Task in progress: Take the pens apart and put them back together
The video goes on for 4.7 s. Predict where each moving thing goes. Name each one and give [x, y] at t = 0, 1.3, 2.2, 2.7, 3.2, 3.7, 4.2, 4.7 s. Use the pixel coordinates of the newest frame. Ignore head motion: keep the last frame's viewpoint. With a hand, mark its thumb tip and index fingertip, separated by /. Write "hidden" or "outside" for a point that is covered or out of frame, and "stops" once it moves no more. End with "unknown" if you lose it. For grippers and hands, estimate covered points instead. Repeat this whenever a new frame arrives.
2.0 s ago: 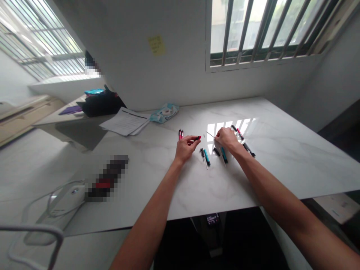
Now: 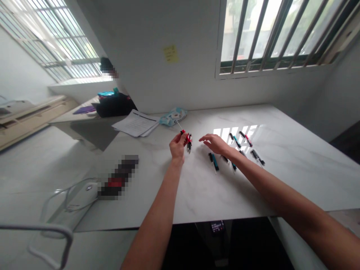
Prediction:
red and black pen barrel: [181, 136] [187, 136] [198, 143] [202, 144] [201, 146] [196, 142] stops
thin pen ink refill: [179, 124] hidden [211, 138] [211, 141] [212, 138] [208, 139] [208, 141] [208, 142]
black pen grip tip: hidden hidden hidden hidden [216, 132] [220, 137] [218, 139] [217, 140]
left hand: [187, 133]/[186, 132] [192, 136]/[190, 134] [202, 143]/[204, 141] [207, 145]/[208, 142] [206, 144]/[205, 140] [199, 142]/[201, 140] [201, 143]/[203, 142] [202, 144]/[204, 142]
right hand: [204, 141]/[199, 141] [206, 140]/[203, 140] [217, 136]/[219, 133] [213, 141]/[213, 137] [219, 133]/[219, 131] [217, 138]/[215, 134] [216, 141]/[213, 138] [214, 142]/[213, 140]

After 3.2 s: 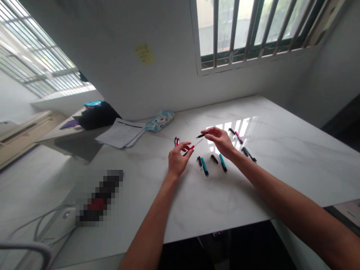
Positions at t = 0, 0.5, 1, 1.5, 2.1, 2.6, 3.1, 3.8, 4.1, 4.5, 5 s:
black pen grip tip: [201, 136] [206, 140] [205, 142] [204, 144] [202, 145] [199, 148] stops
right hand: [204, 137]/[205, 134] [204, 142]/[201, 137] [203, 145]/[200, 142] [201, 146]/[200, 143] [201, 147]/[199, 144] [200, 146]/[198, 146] [202, 147]/[202, 146] [201, 149]/[202, 146] [201, 148]/[203, 147] [201, 146]/[204, 148] [201, 147]/[203, 146]

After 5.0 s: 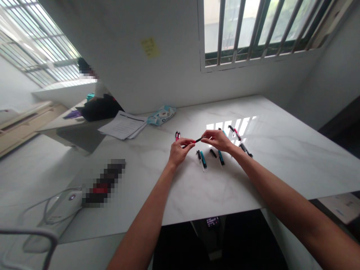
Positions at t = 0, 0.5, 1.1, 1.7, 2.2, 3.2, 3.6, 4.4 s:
red and black pen barrel: [190, 143] [187, 142] [187, 139] [198, 135] [185, 133] [181, 139] stops
black pen grip tip: [199, 140] [190, 130] [182, 129] [186, 142] hidden hidden [181, 147] [180, 145]
left hand: [196, 144]/[195, 142] [190, 138]/[189, 137] [187, 138]/[185, 138] [187, 141]/[187, 140] [191, 141]/[192, 144] [178, 150]/[179, 144] [175, 147]/[179, 143] [175, 145]/[175, 135]
right hand: [201, 141]/[202, 140] [193, 145]/[198, 142] [192, 148]/[189, 146] [204, 131]/[203, 128] [191, 149]/[190, 149] [185, 150]/[184, 151] [180, 150]/[178, 152] [194, 142]/[187, 137]

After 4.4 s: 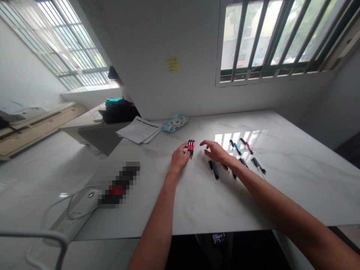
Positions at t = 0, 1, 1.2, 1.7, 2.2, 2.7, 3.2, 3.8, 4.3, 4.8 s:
black pen grip tip: [232, 143] [230, 135] [213, 143] [208, 147] [209, 148] [210, 148] stops
left hand: [189, 152]/[189, 142] [203, 141]/[202, 140] [213, 146]/[210, 144] [211, 149]/[211, 145] [212, 150]/[212, 148] [212, 150]/[213, 148] [214, 151]/[215, 150] stops
right hand: [207, 151]/[200, 146] [231, 141]/[226, 130] [216, 149]/[209, 137] [233, 138]/[228, 134] [224, 138]/[224, 136] [215, 148]/[215, 145] [215, 149]/[214, 147] [215, 148]/[216, 149] [216, 149]/[217, 151] [217, 148]/[219, 154]

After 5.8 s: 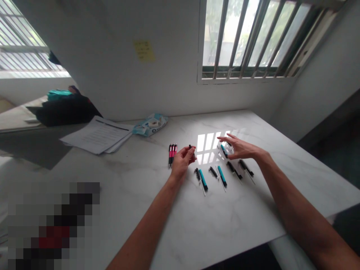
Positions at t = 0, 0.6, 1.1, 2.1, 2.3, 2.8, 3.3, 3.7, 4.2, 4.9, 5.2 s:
teal and black pen barrel: [224, 151] [206, 149] [197, 154] [197, 155] [199, 156] [198, 155] [194, 152] [192, 151] [199, 157] [197, 153] [194, 152]
left hand: [196, 148]/[196, 148] [198, 150]/[197, 150] [200, 151]/[198, 150] [203, 157]/[203, 154] [204, 158]/[204, 155] [204, 157]/[203, 155] [198, 153]/[197, 151] [196, 153]/[196, 150] [202, 158]/[202, 155] [202, 154]/[200, 153] [199, 153]/[198, 151]
right hand: [230, 156]/[218, 138] [213, 158]/[204, 137] [215, 151]/[212, 143] [207, 151]/[205, 149] [206, 153]/[204, 152] [214, 146]/[214, 147] [204, 162]/[198, 159] [203, 160]/[199, 161] [205, 147]/[204, 147] [208, 147]/[206, 148] [224, 151]/[228, 152]

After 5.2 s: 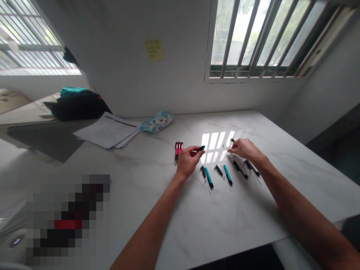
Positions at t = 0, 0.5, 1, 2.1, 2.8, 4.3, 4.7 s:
thin pen ink refill: [226, 146] [225, 145] [219, 137] [204, 139] [211, 145] [208, 146] [207, 148]
right hand: [229, 150]/[233, 151] [231, 148]/[232, 149] [222, 141]/[220, 139] [222, 145]/[222, 145] [219, 139]/[218, 136] [220, 141]/[218, 138] [217, 147]/[213, 142]

